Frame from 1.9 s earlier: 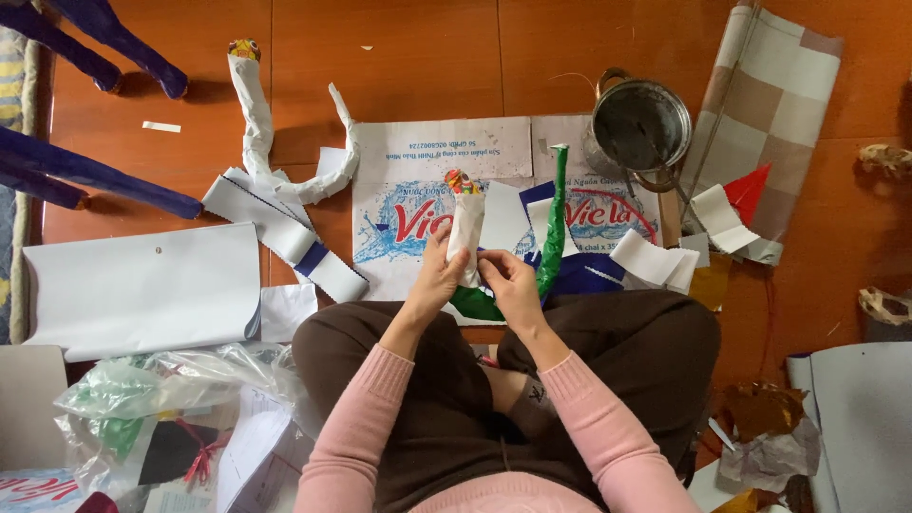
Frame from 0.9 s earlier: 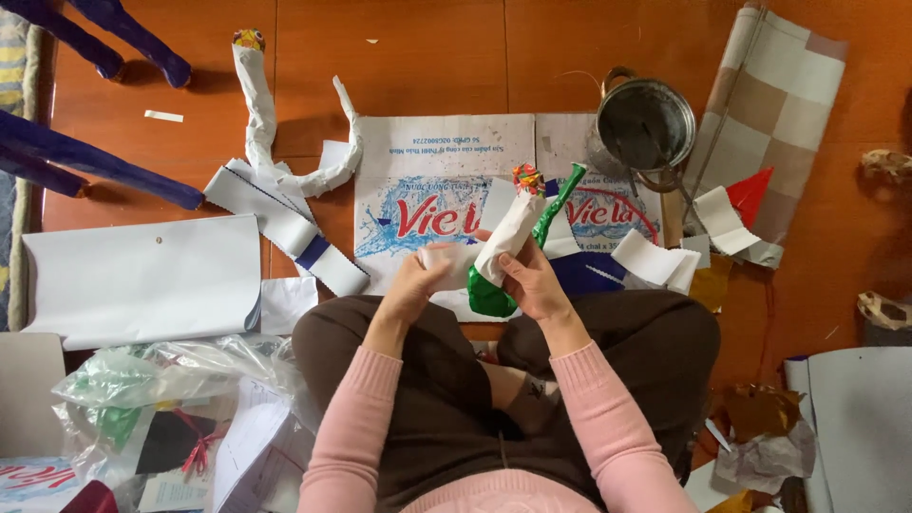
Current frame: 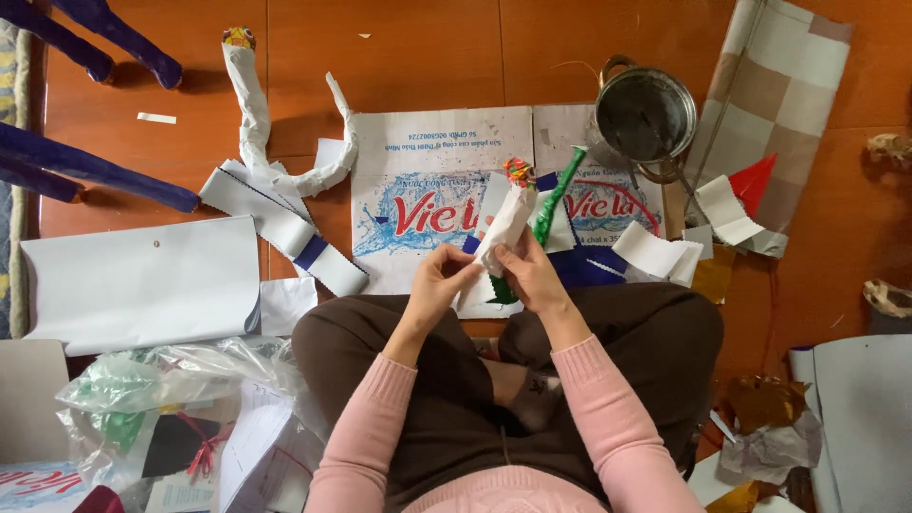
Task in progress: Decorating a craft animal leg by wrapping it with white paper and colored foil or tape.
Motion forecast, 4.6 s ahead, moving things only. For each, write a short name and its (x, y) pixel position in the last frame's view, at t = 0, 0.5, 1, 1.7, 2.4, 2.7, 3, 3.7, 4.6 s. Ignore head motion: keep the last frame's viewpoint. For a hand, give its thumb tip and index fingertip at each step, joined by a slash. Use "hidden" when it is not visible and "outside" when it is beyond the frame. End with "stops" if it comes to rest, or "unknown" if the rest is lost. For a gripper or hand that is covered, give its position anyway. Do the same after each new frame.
snake-shaped craft figure with white wrapping and green foil tail: (499, 239) (484, 242) (470, 240) (478, 245) (468, 241) (449, 232) (450, 233) (460, 237) (444, 232)
long white paper strip: (657, 254) (657, 254) (657, 254) (657, 254) (657, 254) (657, 254) (658, 241) (572, 236) (584, 188)
left hand: (482, 271)/(472, 260) (488, 267)/(485, 244) (479, 251)/(463, 230) (469, 248)/(477, 231) (490, 276)/(476, 249) (467, 253)/(457, 245) (472, 252)/(465, 239) (485, 265)/(472, 246) (457, 255)/(457, 233)
right hand: (496, 245)/(507, 211) (479, 253)/(488, 217) (470, 288)/(474, 275) (476, 271)/(482, 269) (482, 268)/(485, 260) (636, 233)/(640, 237) (658, 243)/(665, 242) (504, 264)/(490, 256) (632, 106)/(640, 98)

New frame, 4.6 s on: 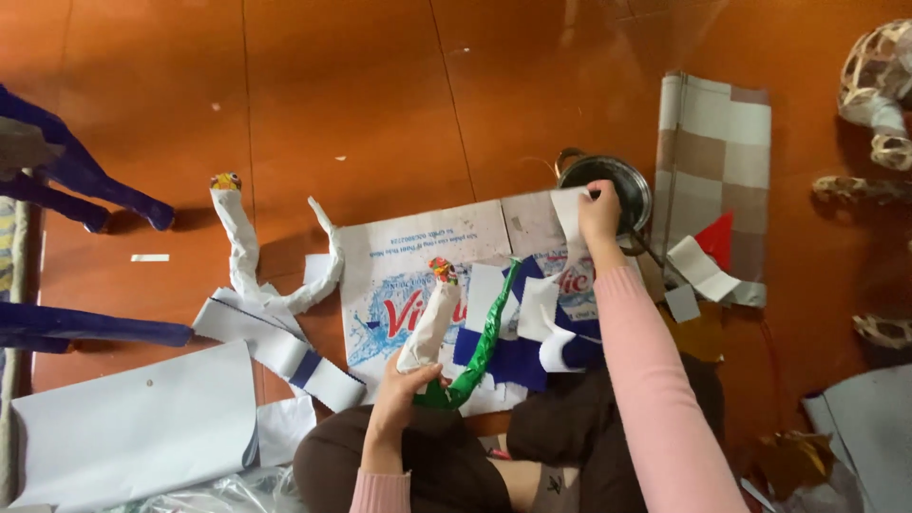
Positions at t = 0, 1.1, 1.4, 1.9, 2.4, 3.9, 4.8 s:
snake-shaped craft figure with white wrapping and green foil tail: (422, 346) (419, 342) (415, 354) (416, 348) (421, 345) (438, 356) (444, 352)
long white paper strip: (553, 278) (457, 398) (449, 409) (475, 373) (475, 372) (524, 389) (490, 368)
left hand: (436, 369)/(435, 344) (440, 366)/(422, 343) (444, 381)/(422, 342) (425, 366)/(410, 332) (414, 362)/(413, 332) (413, 361)/(427, 346) (433, 364)/(437, 341)
right hand: (584, 196)/(590, 188) (443, 392)/(419, 378) (432, 401)/(405, 396) (421, 424)/(412, 390) (416, 433)/(416, 377) (449, 386)/(452, 380) (441, 374)/(436, 370)

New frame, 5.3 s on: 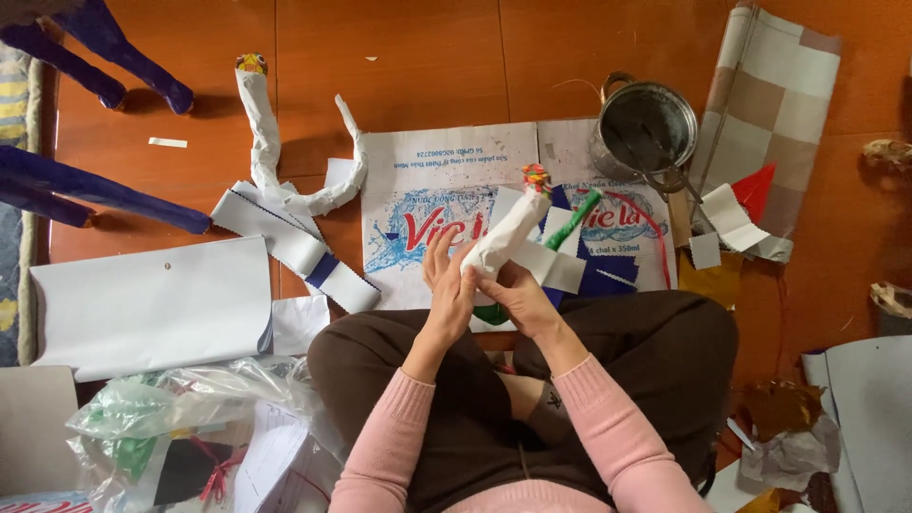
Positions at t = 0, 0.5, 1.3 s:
snake-shaped craft figure with white wrapping and green foil tail: (490, 255) (510, 270) (515, 265)
long white paper strip: (542, 261) (480, 276) (456, 311)
left hand: (472, 265)/(478, 239) (459, 264)/(472, 231) (487, 286)/(475, 281)
right hand: (469, 275)/(471, 256) (507, 283)/(507, 251) (509, 274)/(513, 241)

